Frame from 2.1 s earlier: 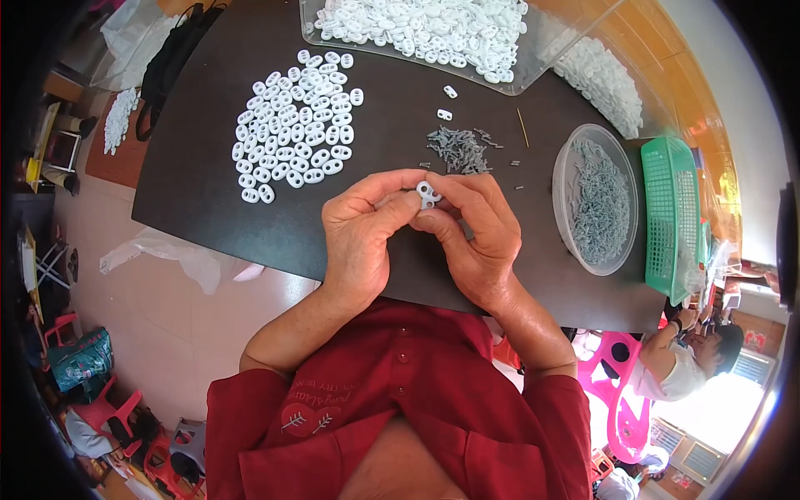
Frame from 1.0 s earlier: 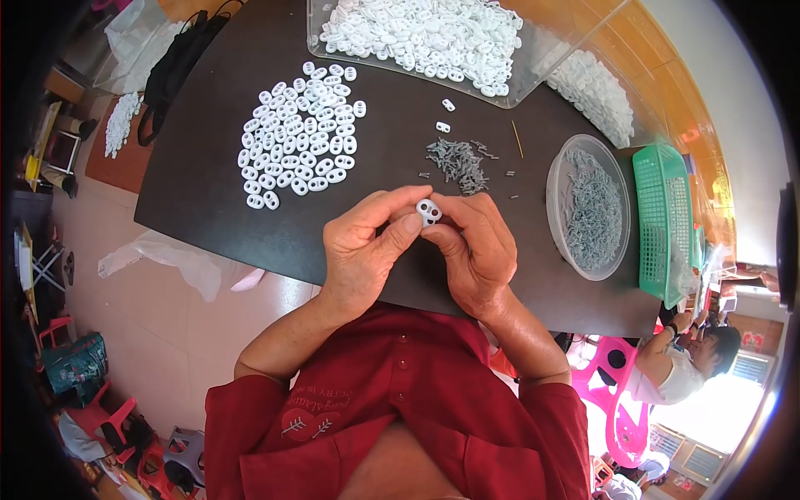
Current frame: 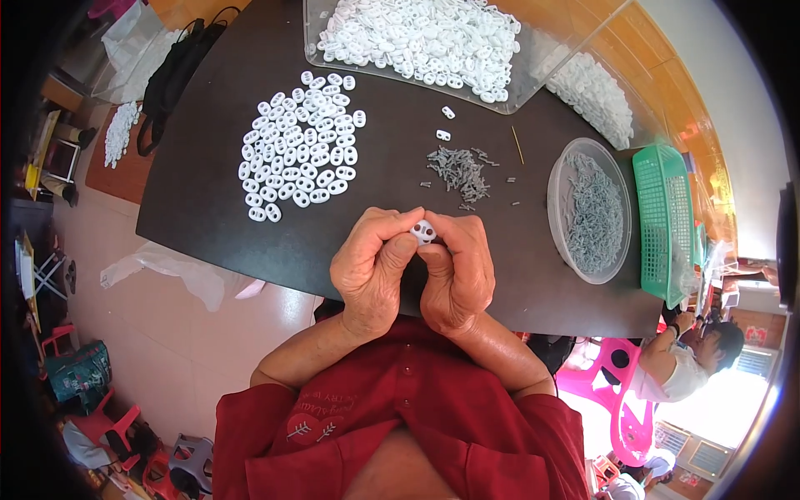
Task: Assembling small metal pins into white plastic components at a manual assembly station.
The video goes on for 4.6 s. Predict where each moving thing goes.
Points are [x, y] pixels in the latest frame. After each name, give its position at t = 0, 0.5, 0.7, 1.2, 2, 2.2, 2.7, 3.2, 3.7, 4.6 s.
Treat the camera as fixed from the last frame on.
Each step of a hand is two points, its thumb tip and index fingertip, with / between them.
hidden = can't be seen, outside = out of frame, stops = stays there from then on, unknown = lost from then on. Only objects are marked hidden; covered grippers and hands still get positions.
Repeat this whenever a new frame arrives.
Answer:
white two-hole cord lock assembly: [422, 231] [422, 238] [422, 237] [417, 240] [415, 247] [415, 247] [414, 238] [411, 234] [406, 238] [401, 242]
left hand: [416, 237]/[418, 215] [413, 244]/[416, 224] [412, 241]/[417, 223] [407, 243]/[411, 222] [403, 255]/[406, 233] [404, 251]/[404, 232] [400, 242]/[404, 228] [394, 242]/[400, 216] [401, 249]/[399, 215] [397, 251]/[395, 222]
right hand: [418, 239]/[431, 214] [414, 240]/[432, 223] [418, 238]/[432, 224] [405, 251]/[425, 224] [407, 252]/[423, 229] [407, 248]/[422, 229] [408, 245]/[422, 228] [408, 247]/[422, 213] [404, 249]/[414, 218] [400, 253]/[408, 225]

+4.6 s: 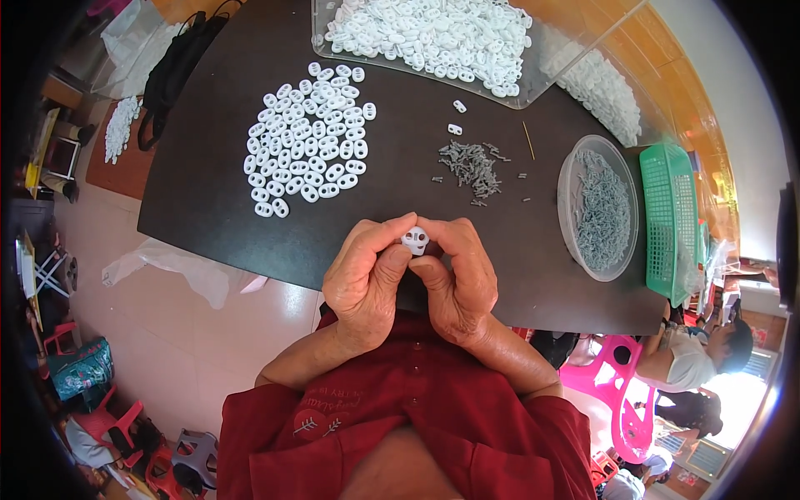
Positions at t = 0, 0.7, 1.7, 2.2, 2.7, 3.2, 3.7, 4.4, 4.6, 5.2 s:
white two-hole cord lock assembly: [415, 240] [419, 246] [423, 259] [423, 250] [456, 239] [655, 84] hidden hidden hidden hidden
small white plastic insert: [459, 106] [459, 106] [459, 106] [459, 106] [459, 106] [459, 106] [455, 108] [440, 176] [421, 194] [413, 209]
left hand: [410, 249]/[408, 219] [413, 257]/[412, 228] [412, 271]/[415, 243] [411, 255]/[415, 234] [424, 246]/[424, 206] [408, 218]/[408, 192] [419, 179]/[422, 162] [426, 201]/[430, 181] [419, 206]/[415, 186] [414, 209]/[411, 193]
right hand: [414, 251]/[422, 223] [414, 254]/[427, 229] [418, 265]/[430, 240] [415, 252]/[430, 236] [477, 239]/[483, 227] [663, 84]/[666, 79] [467, 110]/[473, 111] [447, 182]/[450, 177] [434, 213]/[435, 197] [536, 215]/[532, 199]

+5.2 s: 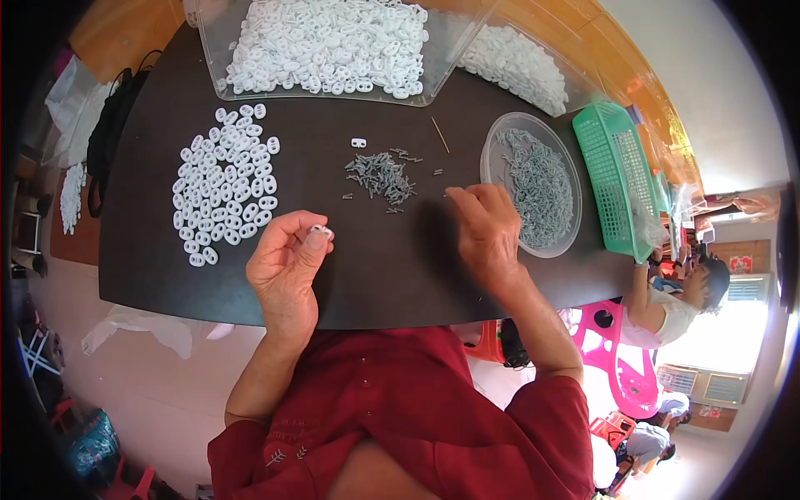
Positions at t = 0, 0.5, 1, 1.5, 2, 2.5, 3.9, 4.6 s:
small white plastic insert: [321, 231] [329, 235] [340, 239] [345, 243] [343, 244] [336, 242] [300, 246] [306, 249]
white oval two-hole housing: [272, 145] [272, 145] [272, 145] [272, 145] [272, 145] [272, 145] [288, 150] [328, 218]
small grey metal spring pin: hidden hidden [359, 237] [359, 242] [358, 243] [347, 239] [316, 240] [319, 239]
left hand: [322, 232]/[319, 216] [324, 235]/[327, 223] [341, 242]/[344, 226] [348, 247]/[351, 234] [347, 247]/[349, 235] [340, 246]/[341, 232] [306, 250]/[304, 232] [310, 250]/[309, 233]
right hand: [460, 208]/[451, 192] [449, 202]/[447, 200] [372, 243]/[368, 229] [368, 246]/[366, 231] [366, 248]/[364, 233] [360, 240]/[359, 226] [297, 145]/[295, 138] [338, 216]/[331, 208]

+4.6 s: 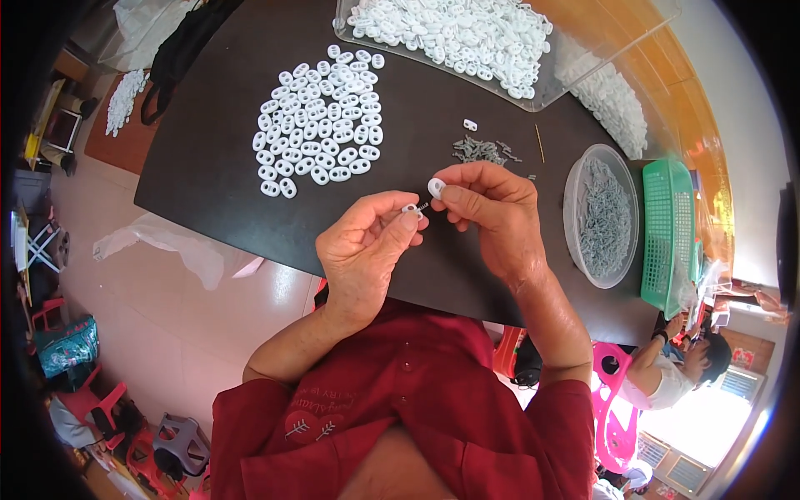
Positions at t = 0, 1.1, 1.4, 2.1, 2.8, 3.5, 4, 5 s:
small white plastic insert: [411, 211] [410, 208] [413, 208] [416, 208] [434, 210] [433, 226] stops
white oval two-hole housing: [436, 187] [429, 194] [427, 196] [423, 201] [436, 199] [434, 214] [433, 214] [427, 217]
left hand: [411, 214]/[412, 196] [409, 213]/[412, 193] [412, 213]/[414, 194] [422, 216]/[414, 180] [420, 209]/[425, 182] [425, 226]/[429, 193] [423, 228]/[426, 195] [414, 222]/[420, 200]
right hand: [447, 189]/[439, 180] [441, 200]/[441, 181] [438, 203]/[436, 184] [436, 207]/[431, 192] [432, 223]/[440, 195] [443, 226]/[445, 201] [430, 232]/[440, 198] [420, 235]/[439, 202]

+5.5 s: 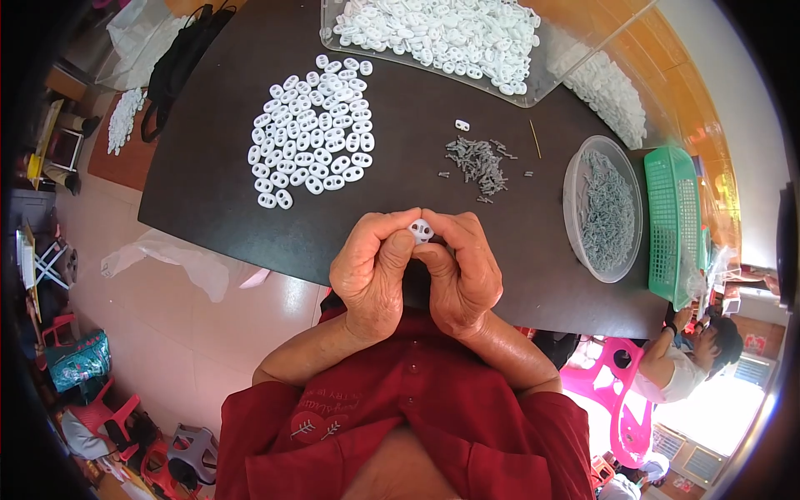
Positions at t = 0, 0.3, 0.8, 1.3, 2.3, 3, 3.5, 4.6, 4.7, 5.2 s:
small white plastic insert: [461, 125] [461, 125] [461, 125] [461, 125] [461, 125] [459, 132] [458, 136] [455, 217] [453, 218] [451, 198]
white oval two-hole housing: [420, 229] [422, 226] [423, 229] [430, 239] [578, 155] hidden hidden hidden hidden hidden
small grey metal spring pin: [529, 174] [529, 174] [529, 174] [529, 174] [529, 174] [529, 174] [529, 174] [507, 156] [506, 157] [477, 199]
left hand: [408, 233]/[414, 216] [409, 234]/[413, 212] [411, 233]/[413, 207] [422, 244]/[421, 221] [415, 239]/[412, 203] [454, 117]/[464, 114] [450, 140]/[445, 136] [451, 213]/[448, 211] [450, 213]/[447, 212] [449, 198]/[449, 194]
right hand: [415, 240]/[431, 213] [417, 242]/[434, 213] [419, 240]/[434, 212] [431, 250]/[438, 224] [587, 168]/[593, 157] [545, 116]/[543, 107] [535, 171]/[535, 162] [515, 160]/[519, 158] [516, 161]/[518, 157] [480, 209]/[483, 197]

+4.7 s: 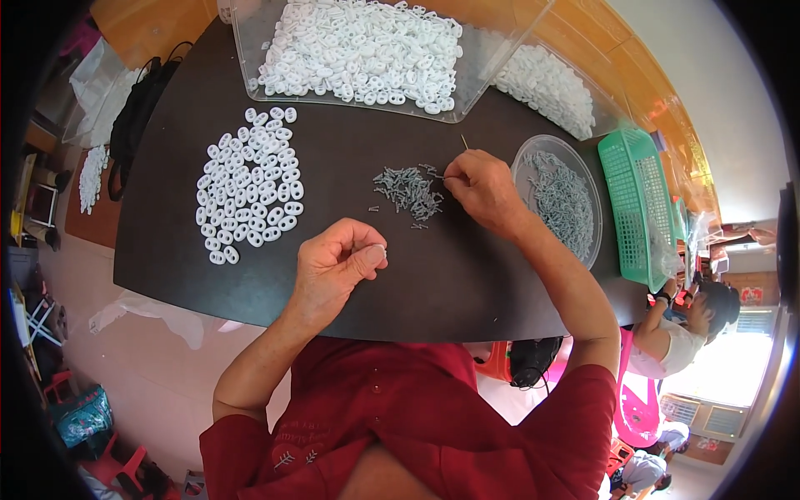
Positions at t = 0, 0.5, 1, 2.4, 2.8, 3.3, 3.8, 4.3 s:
small white plastic insert: [382, 252] [374, 236] [372, 242] [361, 242] [348, 231] [347, 234] [339, 228] [340, 228]
small grey metal spring pin: [440, 177] [401, 232] [382, 243] [372, 240] [363, 229] [359, 231] [351, 226] [352, 226]
left hand: [381, 248]/[380, 246] [376, 234]/[378, 229] [376, 240]/[380, 237] [367, 244]/[369, 236] [354, 231]/[359, 223] [354, 235]/[359, 226] [343, 228]/[349, 220] [345, 230]/[350, 222]
right hand: [453, 178]/[454, 174] [409, 239]/[410, 227] [395, 249]/[392, 234] [382, 241]/[380, 240] [380, 228]/[373, 224] [371, 231]/[371, 234] [414, 100]/[405, 89] [414, 117]/[396, 110]

